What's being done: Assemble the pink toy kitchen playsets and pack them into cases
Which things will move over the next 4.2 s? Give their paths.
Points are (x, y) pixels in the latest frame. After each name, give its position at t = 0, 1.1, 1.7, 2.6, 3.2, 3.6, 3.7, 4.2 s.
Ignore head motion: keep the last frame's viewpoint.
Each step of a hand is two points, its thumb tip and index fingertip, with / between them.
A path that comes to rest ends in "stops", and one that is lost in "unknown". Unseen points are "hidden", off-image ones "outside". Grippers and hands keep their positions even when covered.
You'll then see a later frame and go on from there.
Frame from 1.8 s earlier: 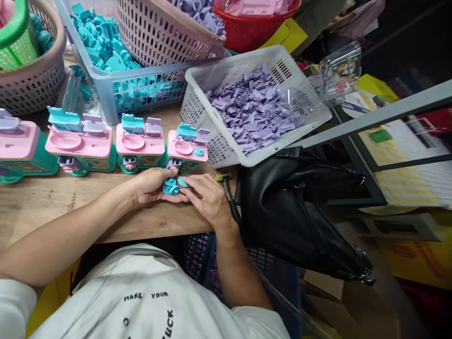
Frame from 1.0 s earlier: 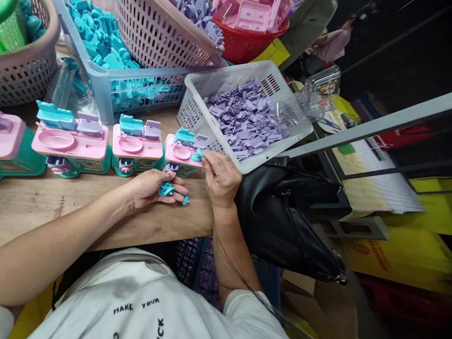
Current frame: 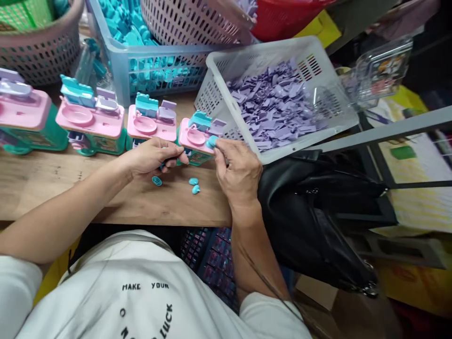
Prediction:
handful of small teal pieces: (162, 167) (146, 178) (133, 160) (139, 164) (146, 170) (147, 177) (146, 177) (155, 183)
left hand: (184, 151)/(186, 164) (155, 184)/(156, 186) (152, 156)/(157, 159) (154, 159)/(161, 159) (161, 170)/(163, 167) (154, 146)/(168, 172) (153, 145)/(168, 170) (161, 154)/(170, 179)
right hand: (215, 150)/(210, 143) (158, 178)/(159, 179) (162, 152)/(160, 152) (167, 133)/(164, 130) (170, 174)/(170, 170) (155, 176)/(150, 168) (152, 174)/(149, 171) (160, 124)/(164, 128)

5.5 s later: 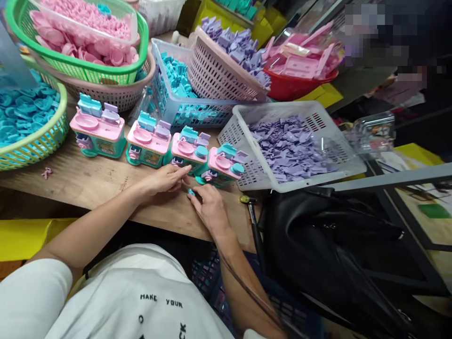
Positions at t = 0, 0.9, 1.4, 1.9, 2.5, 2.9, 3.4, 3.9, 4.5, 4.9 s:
handful of small teal pieces: hidden hidden (166, 181) (134, 179) (103, 171) (80, 165) (96, 179) (109, 182) (124, 185) (124, 186)
teal round disc: hidden hidden hidden hidden hidden hidden hidden (168, 190) (169, 165) (159, 140)
left hand: (195, 165)/(186, 186) (170, 175)/(161, 187) (168, 166)/(179, 173) (145, 171)/(148, 169) (106, 138)/(104, 152) (78, 147)/(88, 148) (95, 168)/(102, 161) (149, 186)/(154, 185) (136, 175)/(140, 173) (136, 176)/(140, 175)
right hand: (191, 191)/(190, 192) (157, 141)/(154, 148) (184, 191)/(180, 186) (209, 205)/(205, 202) (104, 141)/(100, 138) (106, 132)/(104, 133) (93, 166)/(92, 157) (169, 186)/(167, 185) (170, 167)/(168, 167) (159, 143)/(161, 142)

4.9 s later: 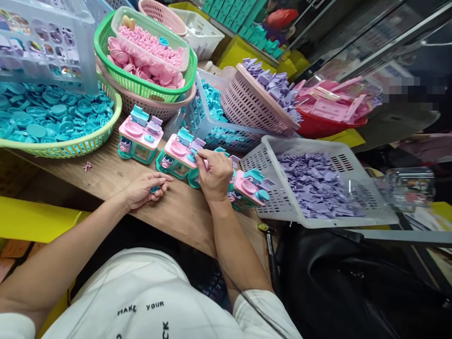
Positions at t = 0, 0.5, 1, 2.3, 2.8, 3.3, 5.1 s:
left hand: (168, 181)/(171, 181) (170, 182)/(173, 182) (151, 159)/(170, 176) (131, 150)/(128, 130) (132, 152)/(125, 127) (131, 155)/(125, 131) (168, 124)/(174, 113)
right hand: (195, 155)/(195, 155) (197, 157)/(196, 156) (189, 164)/(190, 161) (148, 135)/(147, 136) (149, 138)/(148, 139) (153, 138)/(152, 139) (258, 176)/(247, 160)

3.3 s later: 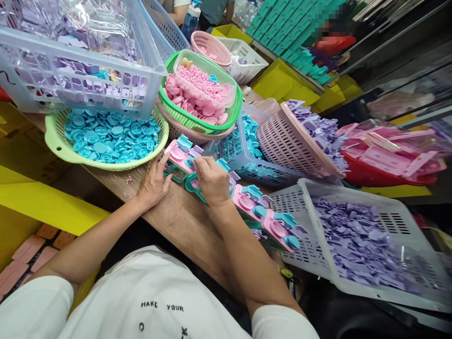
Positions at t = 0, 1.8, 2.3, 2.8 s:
left hand: (170, 174)/(169, 153) (216, 159)/(222, 148) (107, 49)/(68, 0) (118, 75)/(105, 33)
right hand: (194, 164)/(191, 163) (298, 223)/(288, 203) unknown

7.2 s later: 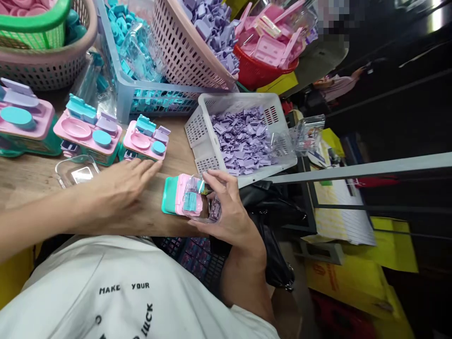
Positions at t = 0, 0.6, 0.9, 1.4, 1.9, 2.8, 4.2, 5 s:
pink and teal toy kitchen playset: (184, 196) (185, 196) (185, 198) (184, 204) (187, 207) (188, 199) (178, 136) (178, 136)
pink and teal toy kitchen playset: (146, 144) (146, 144) (146, 144) (146, 144) (146, 144) (146, 144) (176, 223) (182, 198)
clear plastic cover: (206, 201) (197, 197) (196, 198) (194, 205) (198, 208) (197, 202) (191, 128) (191, 128)
clear plastic cover: (78, 174) (78, 174) (78, 174) (78, 174) (78, 174) (78, 174) (123, 209) (251, 258)
left hand: (145, 198)/(164, 166) (182, 218)/(187, 177) (182, 215)/(188, 180) (182, 234)/(182, 174) (185, 228)/(189, 190) (173, 213)/(184, 183) (117, 235)/(123, 236) (170, 219)/(202, 162)
right hand: (188, 219)/(201, 173) (183, 216)/(190, 172) (185, 216)/(188, 175) (180, 230)/(188, 184) (188, 227)/(186, 187) (182, 216)/(194, 177) (174, 259)/(180, 202) (252, 288)/(251, 212)

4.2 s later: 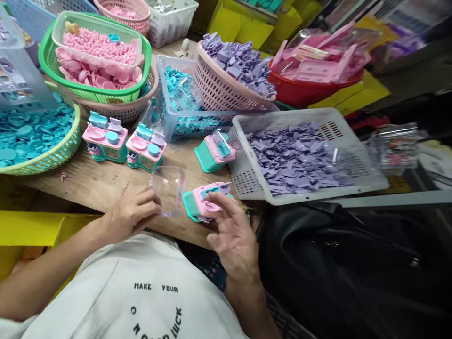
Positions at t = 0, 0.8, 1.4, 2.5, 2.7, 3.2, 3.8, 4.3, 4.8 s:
pink and teal toy kitchen playset: (207, 202) (214, 196) (225, 210) (216, 201) (216, 202) (215, 201) (215, 202) stops
clear plastic cover: (167, 190) (282, 253) (241, 216) (231, 207) (231, 208) (228, 205) (228, 205) (227, 204) (231, 209)
left hand: (159, 213)/(163, 218) (202, 215)/(236, 167) (229, 237)/(230, 187) (229, 235)/(230, 198) (227, 233)/(229, 199) (230, 232)/(229, 199) (226, 230)/(229, 197) (226, 233)/(230, 193) (227, 234)/(228, 193)
right hand: (203, 233)/(211, 192) (289, 288)/(293, 216) (227, 234)/(235, 193) (218, 226)/(224, 188) (219, 226)/(223, 188) (216, 228)/(215, 187) (219, 223)/(213, 185) (221, 223)/(210, 183) (224, 228)/(217, 187)

